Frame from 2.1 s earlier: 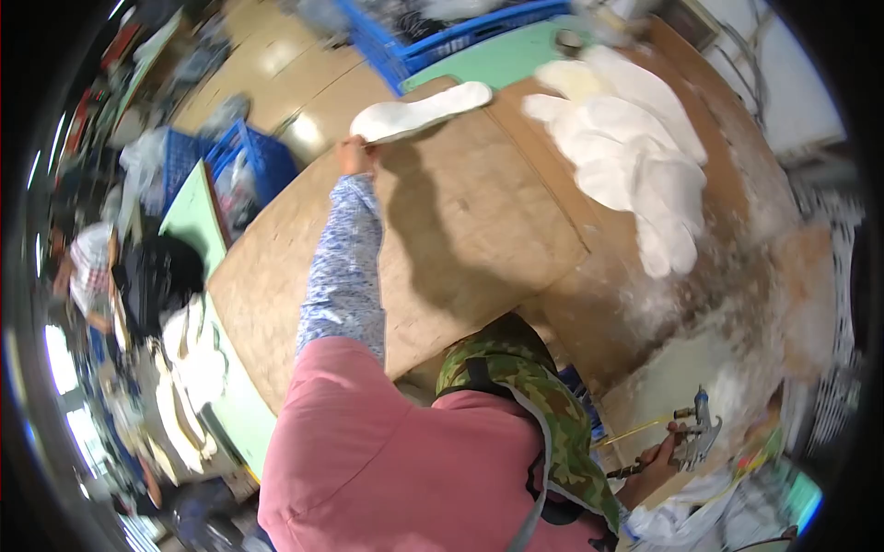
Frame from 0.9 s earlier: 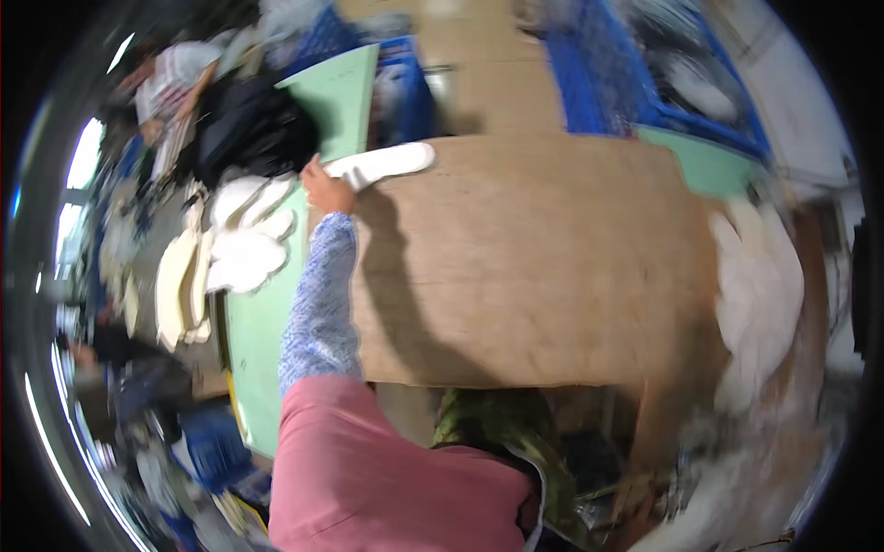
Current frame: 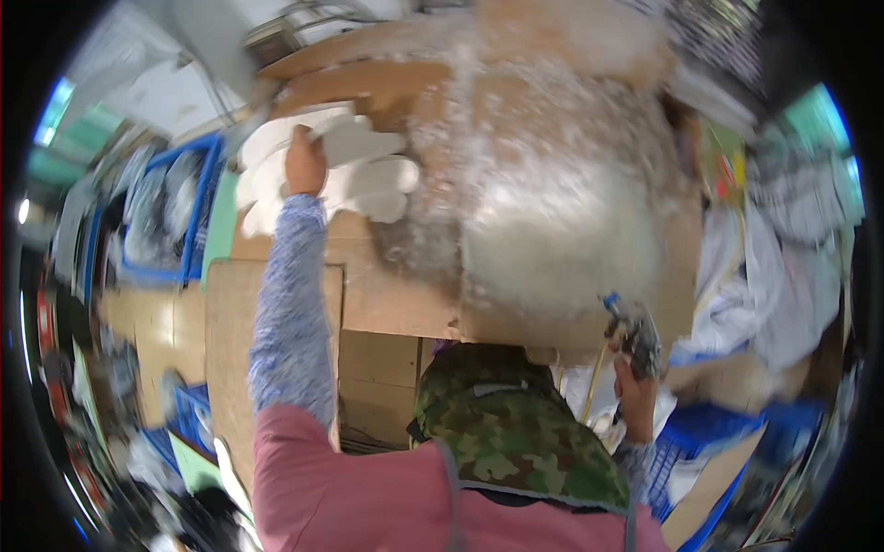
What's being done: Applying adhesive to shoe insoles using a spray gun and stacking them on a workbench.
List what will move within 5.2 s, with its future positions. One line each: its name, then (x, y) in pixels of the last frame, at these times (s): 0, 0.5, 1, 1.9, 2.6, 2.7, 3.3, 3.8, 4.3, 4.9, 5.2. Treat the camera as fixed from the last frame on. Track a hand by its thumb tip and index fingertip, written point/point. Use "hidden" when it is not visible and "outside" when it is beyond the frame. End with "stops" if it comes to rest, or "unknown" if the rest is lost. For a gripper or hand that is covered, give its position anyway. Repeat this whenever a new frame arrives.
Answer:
metal spray gun with blue nozzle: (635, 335) (644, 353) (542, 325) (566, 304) (558, 302) (558, 303) (574, 303) (608, 298) (623, 292) (579, 293) (556, 296)
white shoe insole: (338, 142) (546, 208) (528, 252) stops
left hand: (320, 137)/(310, 126) (489, 190)/(488, 176) (463, 272)/(462, 248) (463, 270)/(460, 243) (564, 299)/(575, 266) (567, 294)/(577, 260) (571, 306)/(581, 265) (562, 304)/(575, 277) (561, 301)/(578, 270) (570, 304)/(577, 270) (548, 317)/(561, 288)
right hand: (619, 361)/(624, 340) (627, 363)/(627, 347) (532, 351)/(538, 335) (555, 327)/(561, 315) (551, 326)/(555, 314) (551, 325)/(556, 314) (569, 326)/(575, 313) (597, 317)/(604, 309) (615, 308)/(623, 301) (571, 316)/(579, 307) (552, 320)/(559, 308)

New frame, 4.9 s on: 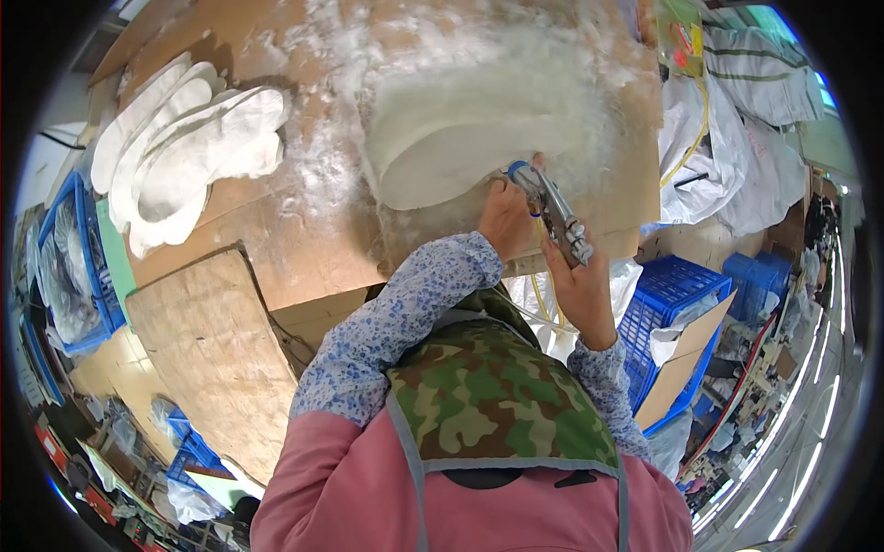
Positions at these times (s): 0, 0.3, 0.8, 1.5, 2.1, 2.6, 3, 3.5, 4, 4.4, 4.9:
metal spray gun with blue nozzle: (554, 211) (524, 221) (481, 238) (619, 203) (457, 236) (399, 312) (411, 314) (574, 284) (625, 251) (597, 259) (505, 240)
white shoe insole: (467, 159) (464, 156) (470, 152) (458, 175) (258, 439) (286, 465) (270, 483) stops
white shoe insole: (207, 149) (207, 149) (207, 149) (207, 149) hidden hidden hidden (196, 163) outside (490, 148) (479, 152)
left hand: (534, 209)/(537, 167) (511, 231)/(521, 195) (377, 202)/(366, 183) (389, 225)/(381, 226) (274, 489)/(270, 486) (310, 511)/(311, 511) (253, 489)/(241, 495) (170, 202)/(149, 204) outside (409, 179)/(397, 171) (393, 180)/(385, 180)
right hand: (549, 243)/(556, 229) (525, 253)/(531, 236) (491, 268)/(492, 246) (607, 239)/(597, 222) (477, 269)/(463, 262) (430, 343)/(423, 329) (432, 346)/(429, 336) (565, 319)/(558, 305) (611, 284)/(607, 263) (588, 291)/(589, 265) (511, 273)/(511, 242)

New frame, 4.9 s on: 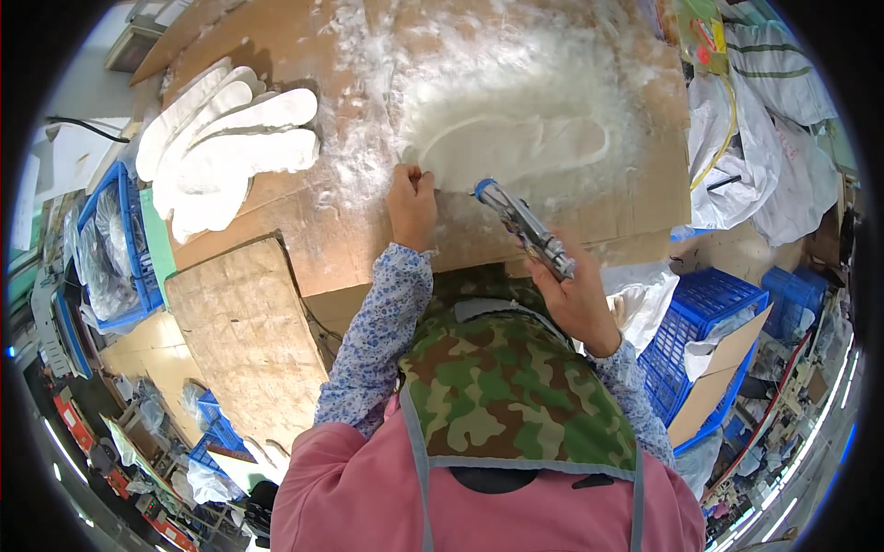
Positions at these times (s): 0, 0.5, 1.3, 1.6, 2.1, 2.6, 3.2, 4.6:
metal spray gun with blue nozzle: (528, 229) (606, 218) (621, 221) (545, 225) (523, 229) (568, 219) (616, 205) (583, 205)
left hand: (426, 175)/(419, 175) (459, 183)/(457, 157) (504, 188)/(493, 153) (433, 180)/(420, 162) (435, 177)/(426, 164) (437, 182)/(428, 157) stops
right hand: (533, 261)/(533, 232) (585, 255)/(585, 241) (608, 253)/(608, 245) (545, 257)/(548, 236) (528, 264)/(532, 236) (564, 249)/(569, 232) (605, 232)/(610, 223) (569, 239)/(573, 232)

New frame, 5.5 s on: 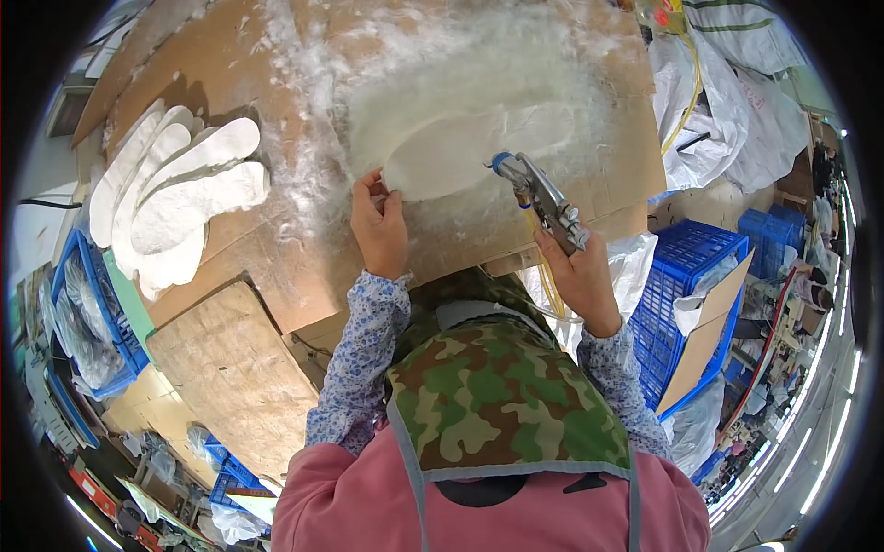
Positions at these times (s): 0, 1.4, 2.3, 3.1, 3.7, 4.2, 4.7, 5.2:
metal spray gun with blue nozzle: (546, 200) (567, 200) (484, 243) (585, 190) (639, 183) (455, 267) (349, 321) (381, 354)
white shoe insole: (474, 148) (474, 149) (477, 146) (482, 147) (340, 262) (310, 452) (353, 471) (359, 474)
left hand: (395, 192)/(384, 173) (395, 193)/(383, 175) (398, 189)/(386, 175) (403, 189)/(393, 171) (295, 344)/(271, 310) (329, 493)/(318, 492) (375, 510)/(370, 510) (381, 516)/(378, 509)
right hand: (542, 235)/(545, 218) (558, 233)/(564, 219) (495, 271)/(500, 250) (570, 229)/(574, 220) (627, 221)/(614, 197) (470, 300)/(452, 279) (401, 350)/(381, 320) (416, 375)/(391, 350)

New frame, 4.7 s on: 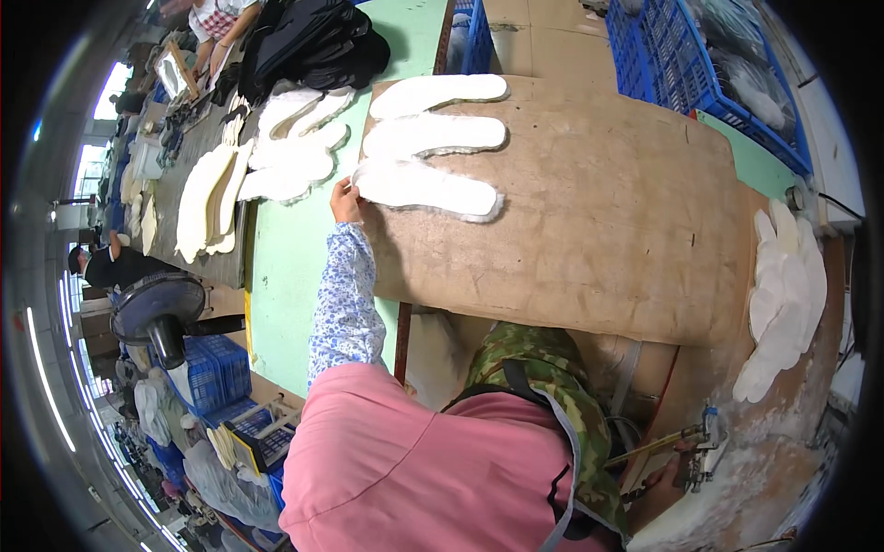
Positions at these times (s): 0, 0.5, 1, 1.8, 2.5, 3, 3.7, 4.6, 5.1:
metal spray gun with blue nozzle: (704, 448) (691, 464) (671, 453) (612, 532) (617, 524) (602, 529) (636, 511) (636, 528) outside
white shoe insole: hidden hidden hidden (785, 442) (674, 479) (676, 468) (671, 486) (677, 495) (662, 467)
left hand: (353, 185)/(351, 175) (338, 187)/(346, 185) (411, 169)/(410, 147) (796, 406)/(799, 400) (671, 449)/(677, 440) (661, 492)/(664, 492) (678, 435)/(689, 430) (673, 459)/(687, 466) (614, 508)/(630, 512)
right hand: (673, 459)/(683, 447) (666, 469)/(677, 455) (645, 468)/(649, 460) (601, 528)/(607, 524) (610, 523)/(613, 522) (597, 524)/(598, 523) (625, 513)/(633, 511) (629, 524)/(633, 520) (608, 542)/(611, 541)

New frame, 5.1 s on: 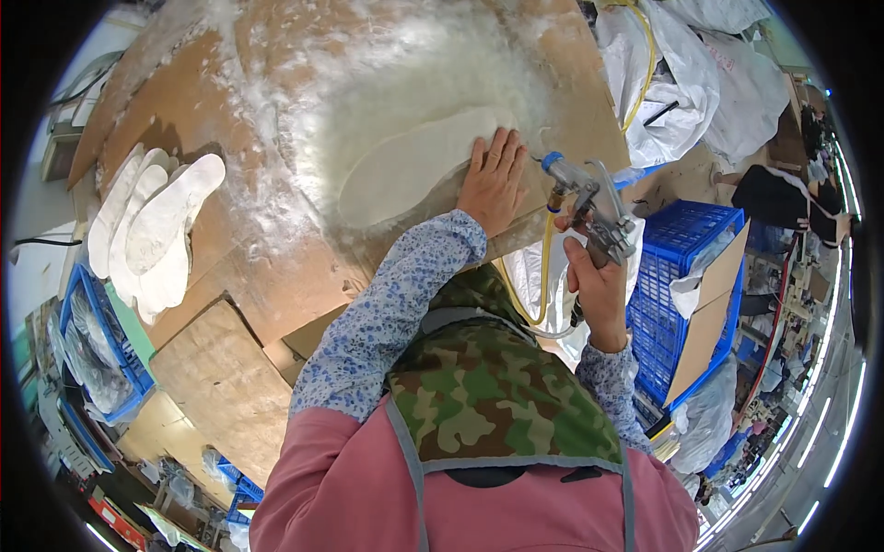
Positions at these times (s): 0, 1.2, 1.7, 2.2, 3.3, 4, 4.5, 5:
metal spray gun with blue nozzle: (594, 206) (564, 187) (562, 187) (522, 204) (437, 242) (523, 189) (561, 175) (557, 181)
white shoe insole: (421, 161) (424, 163) (423, 164) (425, 164) (395, 173) (409, 166) (418, 160) (420, 160)
left hand: (524, 191)/(519, 154) (529, 195)/(525, 162) (529, 193)/(525, 164) (528, 190)/(530, 156) (359, 239)/(343, 218) (362, 219)/(348, 201) (355, 217)/(343, 202) (352, 216)/(341, 204)
right hand: (569, 244)/(570, 217) (546, 223)/(552, 212) (550, 222)/(555, 211) (515, 237)/(517, 222) (446, 274)/(445, 252) (515, 228)/(518, 211) (549, 210)/(553, 195) (548, 216)/(554, 199)

